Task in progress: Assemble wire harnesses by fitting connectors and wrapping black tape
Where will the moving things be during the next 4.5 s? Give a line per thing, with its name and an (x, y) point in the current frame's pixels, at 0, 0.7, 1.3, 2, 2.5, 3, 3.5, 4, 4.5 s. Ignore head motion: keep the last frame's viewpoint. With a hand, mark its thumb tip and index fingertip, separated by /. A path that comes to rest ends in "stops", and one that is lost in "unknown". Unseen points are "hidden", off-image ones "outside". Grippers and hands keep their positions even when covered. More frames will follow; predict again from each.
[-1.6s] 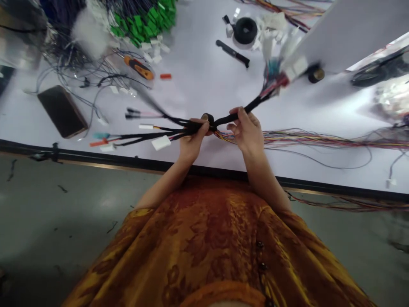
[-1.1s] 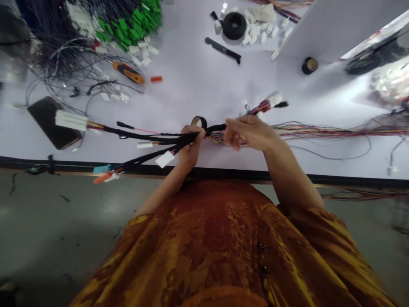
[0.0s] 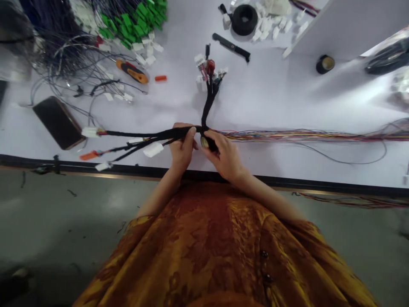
wire harness with black taped branches: (202, 130) (203, 130) (201, 133) (202, 133) (211, 146) (214, 155) (211, 144) (207, 146) (200, 139)
small black tape roll: (208, 142) (200, 133) (193, 126) (195, 126) (201, 139) (208, 140) (218, 143) (224, 139) (208, 154)
left hand: (194, 128)/(191, 129) (197, 131)/(193, 130) (195, 126)/(189, 135) (196, 135)/(192, 136) (207, 159)/(209, 155) (206, 169)/(213, 168) (205, 143)/(212, 137) (208, 133)/(206, 129) (198, 128)/(191, 129)
right hand: (202, 144)/(198, 132) (208, 127)/(205, 124) (197, 119)/(201, 116) (204, 131)/(207, 127) (209, 142)/(217, 136) (219, 163)/(209, 153) (211, 154)/(211, 146) (222, 145)/(216, 138) (209, 153)/(202, 144)

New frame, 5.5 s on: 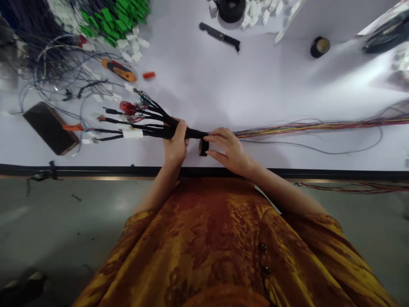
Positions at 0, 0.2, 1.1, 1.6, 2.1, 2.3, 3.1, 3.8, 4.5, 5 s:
wire harness with black taped branches: (194, 134) (194, 138) (202, 130) (196, 127) (204, 126) (203, 132) (201, 132) (210, 129) (205, 138) (208, 131)
small black tape roll: (204, 147) (202, 144) (221, 125) (235, 112) (249, 100) stops
small black tape roll: (320, 47) (320, 47) (320, 47) (320, 47) (320, 47) (320, 47) (320, 47) (227, 145) (218, 129) (219, 124)
left hand: (186, 118)/(180, 125) (187, 121)/(181, 128) (210, 130)/(205, 130) (205, 124)/(198, 124) (202, 126)/(207, 130) (205, 135)/(205, 131) (214, 138)/(207, 136) (219, 135)/(217, 139) (212, 147)/(209, 149) (216, 137)/(210, 143)
right hand: (205, 152)/(205, 142) (206, 146)/(206, 130) (219, 134)/(213, 128) (202, 137)/(200, 139) (214, 135)/(215, 134) (215, 137)/(214, 134) (327, 83)/(331, 70) (231, 150)/(235, 154) (218, 121)/(222, 123) (219, 144)/(218, 142)

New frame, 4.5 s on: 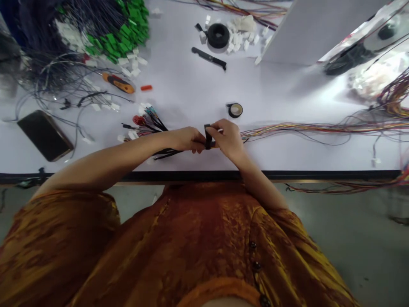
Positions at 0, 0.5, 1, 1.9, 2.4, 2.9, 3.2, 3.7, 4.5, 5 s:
wire harness with black taped branches: (197, 143) (199, 137) (198, 136) (213, 139) (212, 137) (226, 139) (219, 137) (228, 142) (236, 139) (239, 143)
small black tape roll: (208, 135) (209, 131) (207, 128) (223, 129) (238, 123) (243, 138) (246, 145) (253, 128) (263, 127) (264, 129)
left hand: (203, 151)/(201, 154) (206, 142)/(201, 148) (205, 142)/(205, 144) (223, 143)/(216, 148) (216, 140)/(218, 140) (246, 142)/(233, 153) (233, 140)/(224, 147) (239, 144)/(236, 149) (249, 143)/(247, 145) (263, 142)/(252, 156)
right hand: (208, 128)/(212, 130) (209, 148)/(209, 147) (221, 145)/(218, 147) (225, 148)/(223, 140) (247, 144)/(241, 133) unknown

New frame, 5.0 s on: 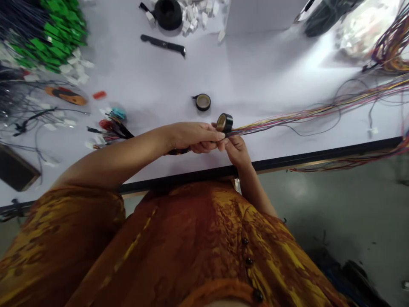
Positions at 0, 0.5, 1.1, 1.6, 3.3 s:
wire harness with black taped branches: (201, 142) (198, 138) (197, 136) (191, 135) hidden
small black tape roll: (224, 123) (219, 126) (220, 145) hidden (251, 102)
left hand: (227, 138)/(219, 154) (219, 138)/(215, 148) (216, 138)/(216, 143) (217, 127)/(214, 128) (144, 161)/(151, 165)
right hand: (223, 141)/(217, 143) (231, 141)/(224, 140) (215, 162)/(216, 147) (204, 156)/(204, 157) unknown

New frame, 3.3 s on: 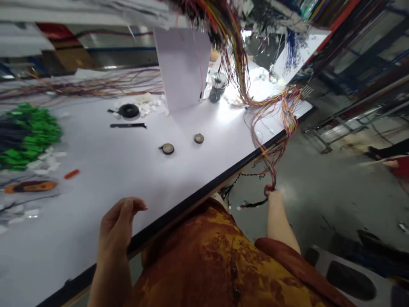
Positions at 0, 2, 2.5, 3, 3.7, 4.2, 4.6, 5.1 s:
multicolored wire harness with loose ends: hidden hidden hidden (283, 148) (145, 172) (148, 170) (157, 167) (154, 167)
flat black blade tool: (128, 125) (128, 125) (128, 125) (128, 125) (128, 125) (145, 130) (163, 135) (168, 152)
left hand: (133, 199)/(138, 205) (190, 4)/outside outside (241, 48)/(235, 61) (140, 180)/(140, 177) (149, 171)/(148, 173) (151, 169)/(153, 171) (151, 171)/(148, 170)

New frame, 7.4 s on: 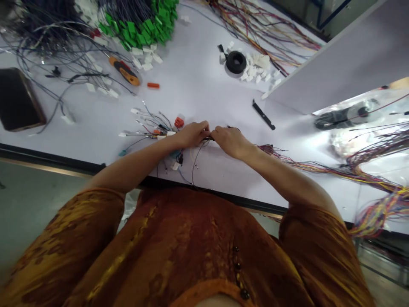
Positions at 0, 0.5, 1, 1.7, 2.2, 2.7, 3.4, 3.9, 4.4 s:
small black tape roll: (267, 150) (267, 150) (267, 150) (267, 150) (267, 150) (267, 150) (268, 117) (264, 115) (264, 115)
multicolored wire harness with loose ends: (210, 136) (210, 132) (207, 127) (201, 130) (201, 130) (207, 127) (207, 143) (209, 147) (206, 132)
scrap of black tape: hidden (214, 138) (200, 165) (154, 22) hidden hidden hidden hidden hidden
left hand: (209, 133)/(207, 134) (208, 130)/(206, 130) (205, 134)/(205, 133) (126, 7)/(116, 18) unknown
right hand: (220, 137)/(215, 140) (224, 150)/(222, 140) (205, 165)/(206, 168) (204, 145)/(204, 132) (235, 157)/(231, 154) unknown

